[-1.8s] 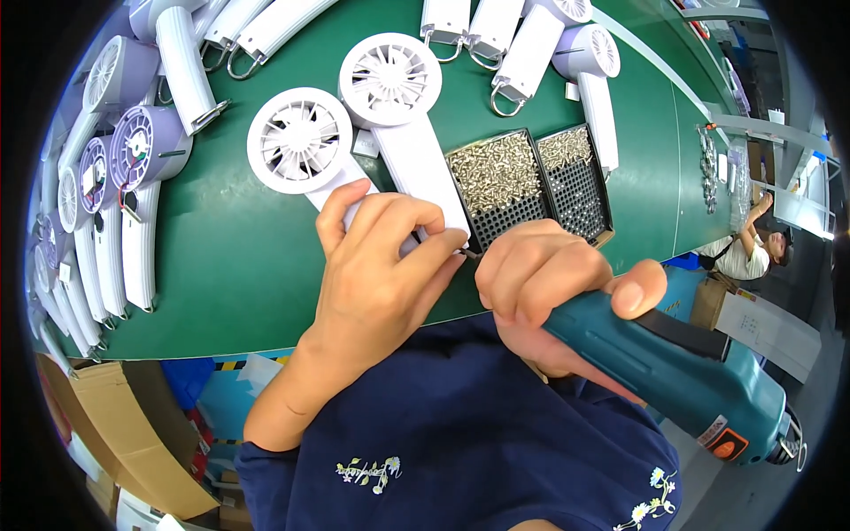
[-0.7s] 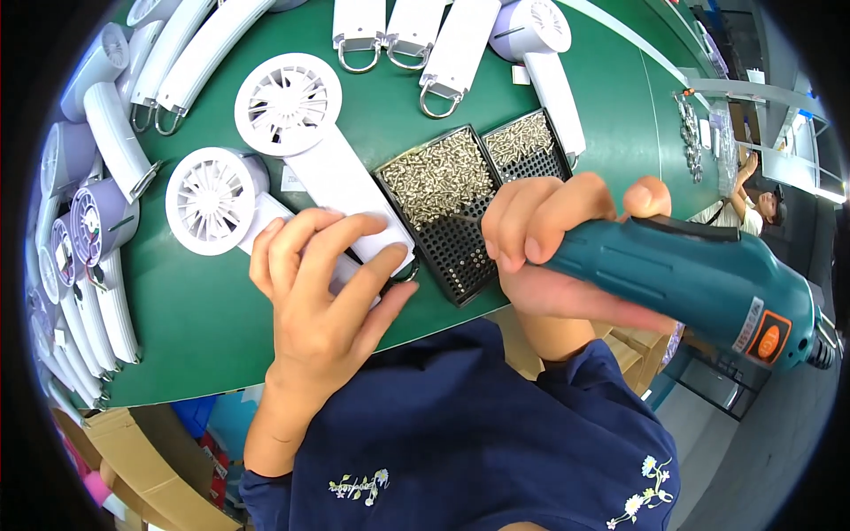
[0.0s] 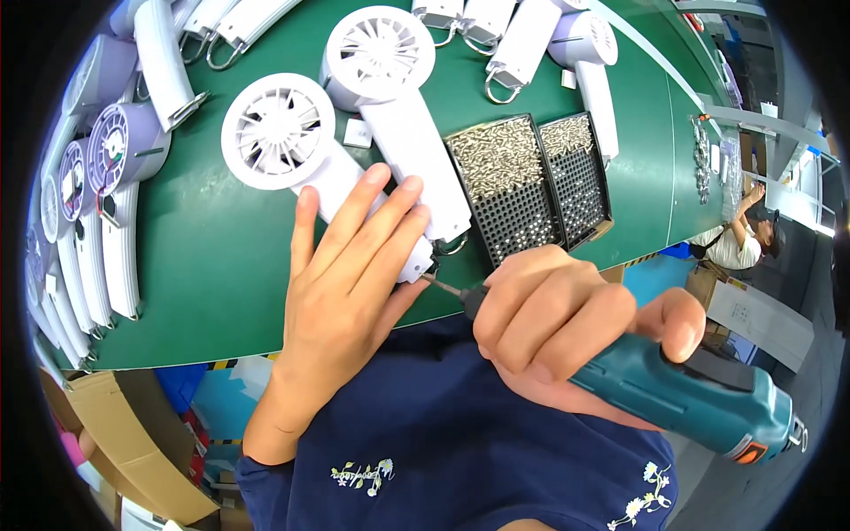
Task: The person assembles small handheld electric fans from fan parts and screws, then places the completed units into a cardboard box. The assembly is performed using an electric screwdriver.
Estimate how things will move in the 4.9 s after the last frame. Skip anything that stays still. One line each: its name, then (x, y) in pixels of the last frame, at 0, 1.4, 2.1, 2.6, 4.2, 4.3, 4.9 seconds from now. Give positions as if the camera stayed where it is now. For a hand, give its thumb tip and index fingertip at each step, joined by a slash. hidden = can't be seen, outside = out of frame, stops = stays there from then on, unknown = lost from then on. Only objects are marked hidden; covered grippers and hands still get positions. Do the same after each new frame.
teal electric screwdriver: (637, 376) (696, 320) (641, 245) (459, 205) (534, 243) (658, 281) (692, 288)
white and purple handheld fan: (332, 179) (260, 203) (252, 148) (360, 224) (376, 172) stops
white and purple handheld fan: (402, 129) (402, 129) (327, 115) (276, 230) (272, 221) stops
left hand: (405, 279)/(418, 213) (369, 277)/(332, 228) (336, 178)/(304, 148) (286, 237)/(329, 226) (219, 333)/(184, 318) outside outside
right hand: (674, 427)/(704, 329) (710, 354)/(724, 276) (671, 266)/(627, 185) (421, 273)/(445, 201) (481, 319)/(502, 248) (641, 302)/(585, 232) (696, 352)/(714, 238)

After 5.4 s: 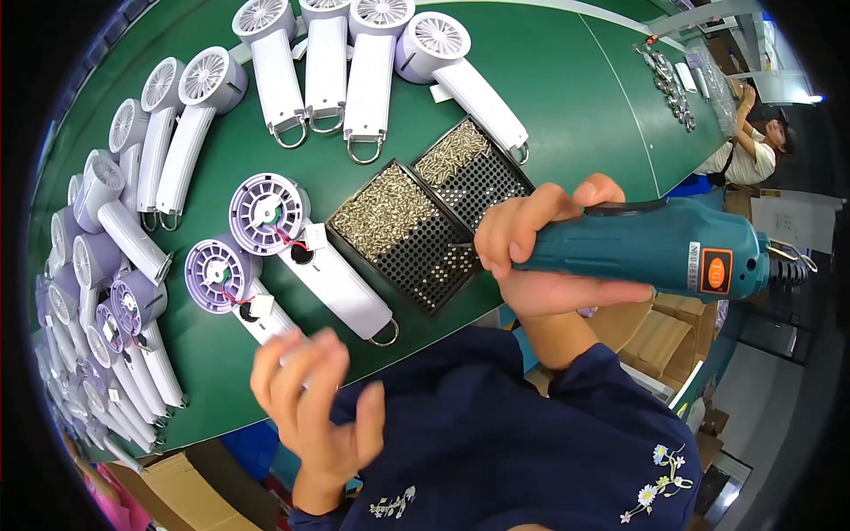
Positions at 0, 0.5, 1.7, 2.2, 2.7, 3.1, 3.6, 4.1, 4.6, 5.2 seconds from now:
teal electric screwdriver: (624, 246) (578, 277) (402, 289) (375, 247) (708, 181) (663, 169) (653, 149) (653, 148) (652, 147) (682, 267)
white and purple handheld fan: (311, 263) (312, 304) (348, 291) (344, 282) (356, 326) (359, 331) (358, 327) (358, 327) (358, 327) (385, 338)
white and purple handheld fan: (258, 315) (249, 326) (277, 306) (271, 312) stops
left hand: (375, 389)/(346, 355) (365, 382)/(342, 338) (395, 365)/(373, 326) (415, 351)/(379, 293) (412, 379)/(391, 319) (400, 374)/(392, 317) (396, 376)/(389, 318) unknown
right hand: (660, 307)/(588, 187) (566, 296)/(465, 223) (532, 422)/(290, 197) (459, 392)/(271, 174) (743, 269)/(708, 90) (701, 235)/(646, 111) (698, 206)/(624, 96) unknown

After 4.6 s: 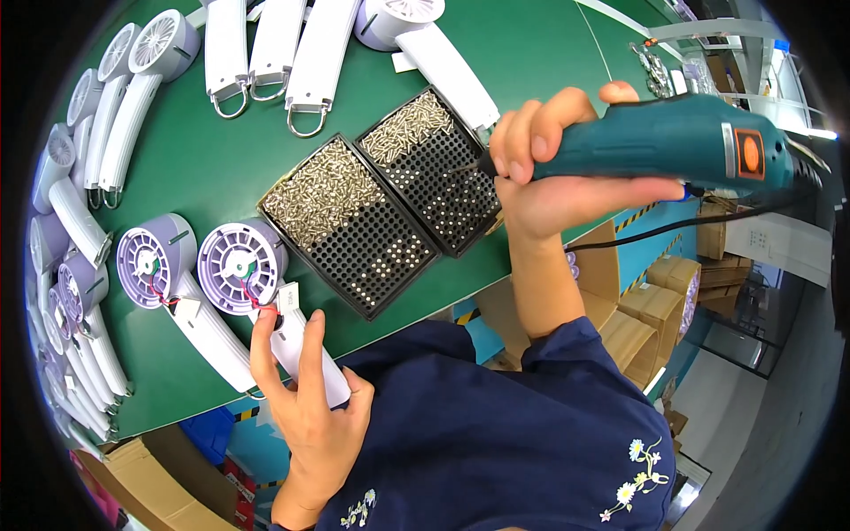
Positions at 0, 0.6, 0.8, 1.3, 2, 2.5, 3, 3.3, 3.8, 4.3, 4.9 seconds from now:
teal electric screwdriver: (637, 143) (673, 313) outside (247, 482) (248, 335) (653, 190) (595, 228) (631, 335) outside (371, 504) (241, 452)
white and purple handheld fan: (282, 327) (318, 336) (320, 326) (324, 327) (316, 329) (304, 334) (302, 337) (302, 336) (301, 333) (304, 329) (318, 320)
left hand: (334, 377)/(317, 317) (364, 384)/(350, 335) (370, 384)/(352, 331) (364, 385)/(352, 340) (349, 364)/(283, 313) (328, 361)/(263, 303) (329, 360)/(263, 308) (331, 363)/(264, 311) (334, 360)/(258, 297) (334, 359)/(264, 296) (346, 357)/(283, 291)
right hand: (678, 220)/(607, 81) (748, 399)/(798, 200) outside (284, 449)/(137, 312) (404, 488)/(154, 233) (717, 276)/(644, 64) (643, 304)/(551, 124) (697, 407)/(733, 279) outside outside/(274, 484) (404, 527)/(148, 337)

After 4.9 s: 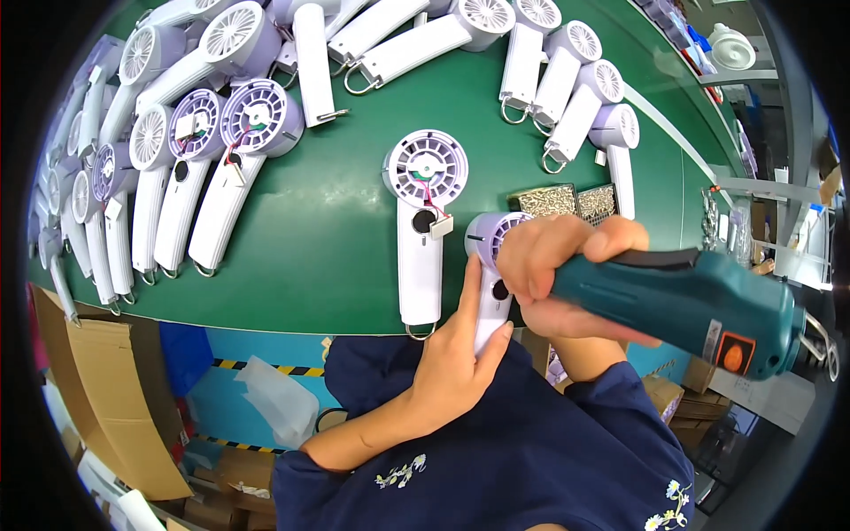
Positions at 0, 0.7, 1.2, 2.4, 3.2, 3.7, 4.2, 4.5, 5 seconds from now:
teal electric screwdriver: (657, 299) (761, 286) (695, 280) (680, 278) (666, 280) (676, 283) (695, 283) (691, 284) (685, 286)
white and purple handheld fan: (495, 295) (487, 271) (498, 206) stops
white and purple handheld fan: (422, 228) (422, 228) (425, 228) (426, 307) (430, 301) (433, 298) (439, 266) stops
left hand: (504, 330)/(468, 262) (503, 307)/(456, 245) (459, 258)/(456, 211) (439, 328)/(399, 259) unknown
right hand: (675, 355)/(597, 232) (783, 339)/(811, 241) (701, 318)/(693, 235) (733, 328)/(722, 206) (722, 327)/(698, 199) (728, 330)/(712, 207) (737, 316)/(734, 227) (733, 313)/(725, 220) (735, 321)/(714, 198)

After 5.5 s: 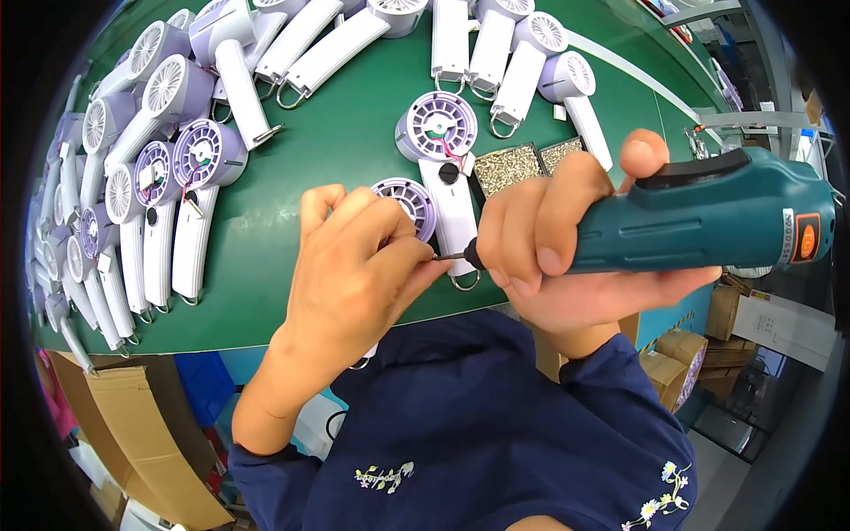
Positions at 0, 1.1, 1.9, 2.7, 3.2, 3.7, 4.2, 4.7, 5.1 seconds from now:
teal electric screwdriver: (651, 228) (645, 218) (621, 203) (588, 274) (677, 241) (658, 236) (642, 275) (582, 261) (570, 267)
white and purple handheld fan: (401, 239) (389, 258) (385, 228) (379, 230) (380, 272) (380, 272) (379, 273) (357, 274) (361, 269)
left hand: (428, 270)/(416, 259) (428, 251)/(417, 236) (434, 249)/(428, 239) (444, 244)/(430, 229) (427, 254)/(421, 248) (419, 273)/(412, 264) (395, 261)/(385, 238) (379, 244)/(363, 221) (387, 242)/(374, 219)
right hand: (729, 281)/(659, 113) (713, 298)/(593, 117) (708, 286)/(579, 103) (590, 347)/(457, 225) (736, 302)/(710, 150) (729, 286)/(672, 145) (691, 341)/(586, 175) (580, 370)/(448, 160) (578, 366)/(437, 172)

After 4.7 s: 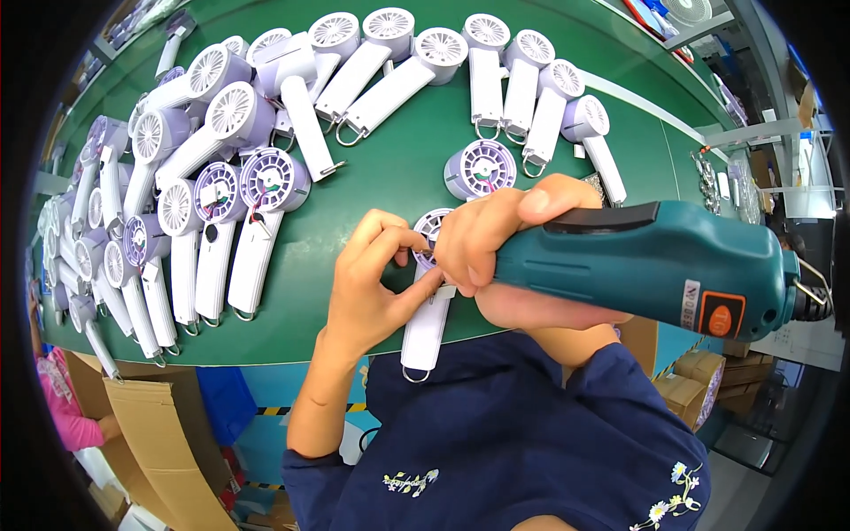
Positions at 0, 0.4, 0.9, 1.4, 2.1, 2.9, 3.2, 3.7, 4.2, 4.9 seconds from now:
teal electric screwdriver: (611, 263) (603, 270) (536, 210) (434, 182) (705, 234) (718, 244) (693, 271) (658, 199) (608, 169) (569, 127)
white and purple handheld fan: (430, 289) (433, 285) (419, 307) (433, 306) (481, 281) (487, 282) (476, 278) (465, 278) (454, 274) (463, 292)
left hand: (433, 269)/(422, 248) (440, 268)/(432, 247) (461, 277)/(436, 211) (461, 280)/(437, 231) (447, 262)/(410, 204) (473, 277)/(425, 209) (486, 270)/(452, 206) (497, 263)/(463, 202) (496, 268)/(465, 207) (488, 258)/(450, 203)
right hand: (614, 346)/(532, 202) (611, 348)/(520, 208) (577, 270)/(463, 191) (382, 236)/(362, 199) (720, 273)/(686, 195) (737, 292)/(718, 196) (736, 315)/(724, 193) (717, 282)/(643, 114) (663, 260)/(540, 126) (593, 206)/(488, 124)

